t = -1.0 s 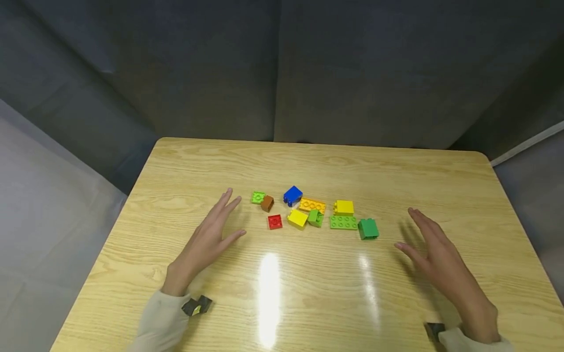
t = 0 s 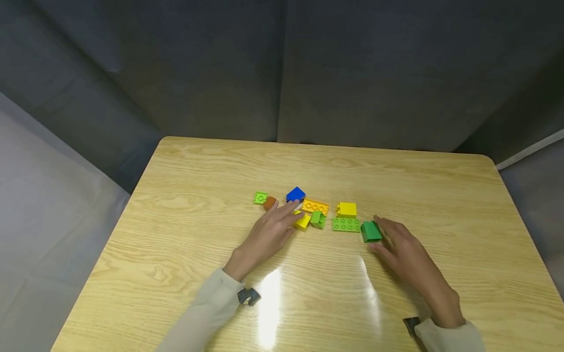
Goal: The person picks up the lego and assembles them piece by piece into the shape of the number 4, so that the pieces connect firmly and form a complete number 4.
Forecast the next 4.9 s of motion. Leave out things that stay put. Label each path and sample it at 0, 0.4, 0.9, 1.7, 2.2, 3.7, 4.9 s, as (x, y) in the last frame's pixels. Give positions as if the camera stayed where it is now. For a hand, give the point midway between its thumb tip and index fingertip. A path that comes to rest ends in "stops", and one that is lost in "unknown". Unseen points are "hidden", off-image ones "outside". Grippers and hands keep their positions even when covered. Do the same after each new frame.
yellow square brick: (302, 221) (302, 221) (301, 226) (299, 233) (303, 237) (318, 241) (322, 242)
dark green square brick: (371, 231) (371, 232) (374, 237) (377, 240) (375, 240) (336, 236) (333, 239)
left hand: (306, 221) (306, 224) (306, 226) (310, 230) (320, 234) (333, 238) (339, 238)
right hand: (378, 229) (373, 229) (372, 234) (378, 234) (377, 235) (340, 235) (337, 237)

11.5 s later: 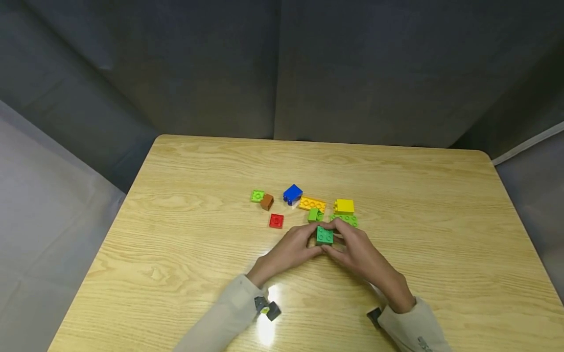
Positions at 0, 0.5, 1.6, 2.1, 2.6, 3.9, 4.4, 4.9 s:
long lime green plate: (345, 220) (345, 220) (345, 220) (345, 220) (345, 220) (344, 228) stops
right hand: (329, 238) (329, 238) (329, 238) (330, 236) (332, 237) (351, 227) stops

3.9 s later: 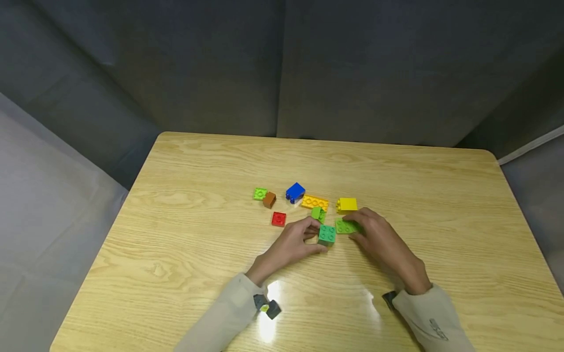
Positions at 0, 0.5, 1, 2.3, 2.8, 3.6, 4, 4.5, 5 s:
long lime green plate: (347, 227) (350, 230) (350, 230) (351, 226) (345, 217) (324, 226) (323, 230) stops
right hand: (354, 226) (355, 230) (355, 230) (356, 224) (353, 219) (333, 228) stops

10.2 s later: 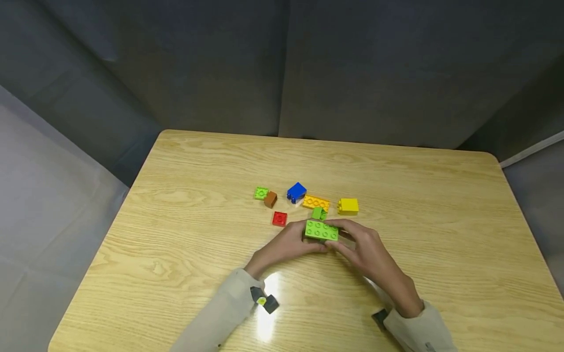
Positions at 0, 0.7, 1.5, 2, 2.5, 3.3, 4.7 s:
left hand: (336, 237) (335, 237) (336, 235) (336, 235) (336, 235) (332, 234) (324, 202)

